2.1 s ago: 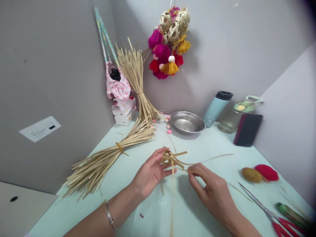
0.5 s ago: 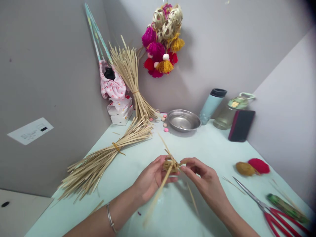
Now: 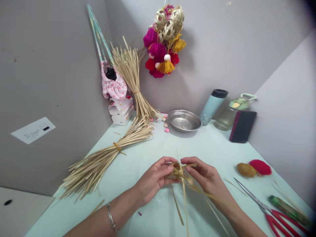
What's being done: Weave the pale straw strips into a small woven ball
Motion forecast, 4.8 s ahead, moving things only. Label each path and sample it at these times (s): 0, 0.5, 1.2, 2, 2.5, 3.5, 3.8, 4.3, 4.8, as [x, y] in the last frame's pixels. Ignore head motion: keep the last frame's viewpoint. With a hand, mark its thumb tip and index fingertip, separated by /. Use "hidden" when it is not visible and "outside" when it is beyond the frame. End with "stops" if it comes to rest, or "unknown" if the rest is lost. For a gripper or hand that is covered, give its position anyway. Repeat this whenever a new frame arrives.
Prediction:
partly woven straw ball: [177, 171] [181, 179] [172, 169] [177, 171] [177, 164] [174, 164] stops
left hand: [174, 167]/[177, 163] [179, 173]/[184, 172] [168, 160]/[174, 162] [172, 164]/[179, 161] [179, 178]/[180, 158] [175, 165]/[175, 155] stops
right hand: [185, 166]/[181, 164] [184, 166]/[186, 175] [189, 159]/[188, 165] [185, 167]/[185, 168] [211, 157]/[205, 155] [181, 179]/[177, 174] [177, 173]/[179, 184] [176, 173]/[180, 185] [179, 169]/[182, 181]

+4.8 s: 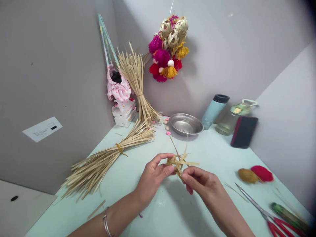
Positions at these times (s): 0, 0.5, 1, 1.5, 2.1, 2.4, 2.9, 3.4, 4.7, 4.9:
partly woven straw ball: [175, 165] [176, 166] [176, 169] [176, 169] [177, 170] [178, 171] [177, 169] [176, 168] [178, 172] [178, 172]
left hand: [176, 166]/[175, 157] [177, 170]/[175, 158] [174, 165]/[172, 161] [175, 169]/[172, 163] [176, 168]/[172, 164] [178, 171]/[173, 165] [177, 169]/[172, 165] [172, 163]/[170, 163] [177, 168]/[172, 167] [177, 169]/[172, 167]
right hand: [181, 172]/[184, 184] [181, 171]/[182, 180] [180, 174]/[185, 183] [179, 172]/[185, 183] [179, 172]/[185, 183] [181, 175]/[188, 185] [180, 172]/[184, 182] [183, 171]/[184, 179] [185, 177]/[185, 186] [184, 177]/[184, 185]

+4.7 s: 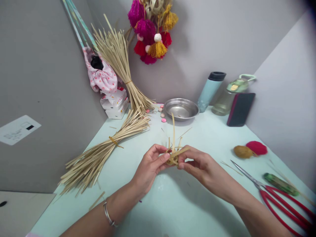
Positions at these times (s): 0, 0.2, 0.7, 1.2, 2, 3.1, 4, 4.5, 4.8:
partly woven straw ball: [172, 157] [172, 157] [170, 154] [169, 154] [169, 151] [175, 152] [170, 152] stops
left hand: [171, 154]/[167, 153] [171, 154]/[166, 153] [165, 149]/[164, 150] [164, 150]/[163, 150] [161, 146]/[162, 149] [170, 159]/[167, 147] [169, 158]/[165, 145] [170, 161]/[166, 148] [168, 156]/[167, 145]
right hand: [179, 161]/[180, 169] [178, 161]/[179, 168] [177, 157]/[179, 164] [175, 154]/[177, 161] [172, 154]/[169, 144] [175, 158]/[172, 144] [167, 158]/[167, 147] stops

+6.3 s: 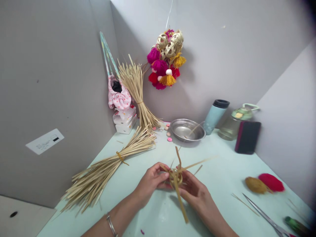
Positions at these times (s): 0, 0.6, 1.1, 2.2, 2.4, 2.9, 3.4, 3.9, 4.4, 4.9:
left hand: [170, 174]/[170, 171] [172, 174]/[170, 172] [173, 174]/[171, 172] [177, 180]/[172, 174] [177, 180]/[175, 175] [175, 176]/[176, 176] [171, 171]/[172, 171] [174, 175]/[172, 167] [179, 184]/[175, 171] [175, 178]/[178, 172]
right hand: [178, 186]/[174, 170] [180, 180]/[172, 171] [180, 180]/[173, 170] [182, 178]/[176, 174] [182, 179]/[177, 174] [183, 179]/[189, 187] [183, 182]/[179, 178] [181, 184]/[189, 202] [178, 187]/[188, 201] [179, 184]/[187, 200]

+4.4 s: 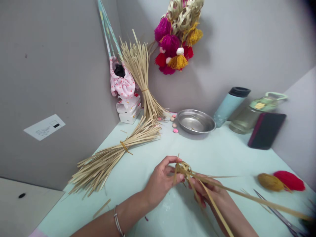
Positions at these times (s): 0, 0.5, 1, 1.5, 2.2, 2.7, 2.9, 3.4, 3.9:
partly woven straw ball: [184, 170] [185, 173] [183, 173] [183, 175] [187, 177] [184, 176] [182, 175] [184, 177] [187, 179]
left hand: [187, 177]/[183, 163] [182, 171]/[186, 165] [180, 168]/[181, 165] [182, 171]/[181, 166] [186, 176]/[179, 172] [181, 172]/[176, 170] [178, 169]/[174, 169] [180, 168]/[183, 166] [182, 169]/[190, 167]
right hand: [185, 180]/[196, 195] [187, 178]/[195, 193] [184, 180]/[196, 197] [183, 179]/[197, 197] [185, 182]/[199, 198] [185, 180]/[190, 195] [188, 186]/[182, 181] [192, 191]/[181, 185] [192, 194]/[184, 187]

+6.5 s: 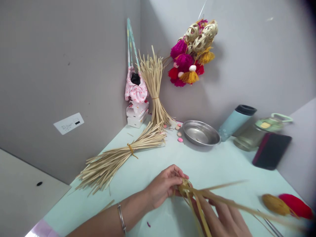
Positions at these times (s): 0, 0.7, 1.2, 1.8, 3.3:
partly woven straw ball: [186, 188] [185, 191] [185, 191] [188, 194] [193, 199]
left hand: [186, 182]/[183, 178] [184, 183]/[184, 181] [186, 181]/[183, 180] [184, 181]/[183, 181] [190, 184]/[188, 190]
right hand: [203, 208]/[194, 193] [193, 198]/[190, 186] [200, 194]/[193, 185] [200, 199]/[195, 193] [200, 191]/[195, 191]

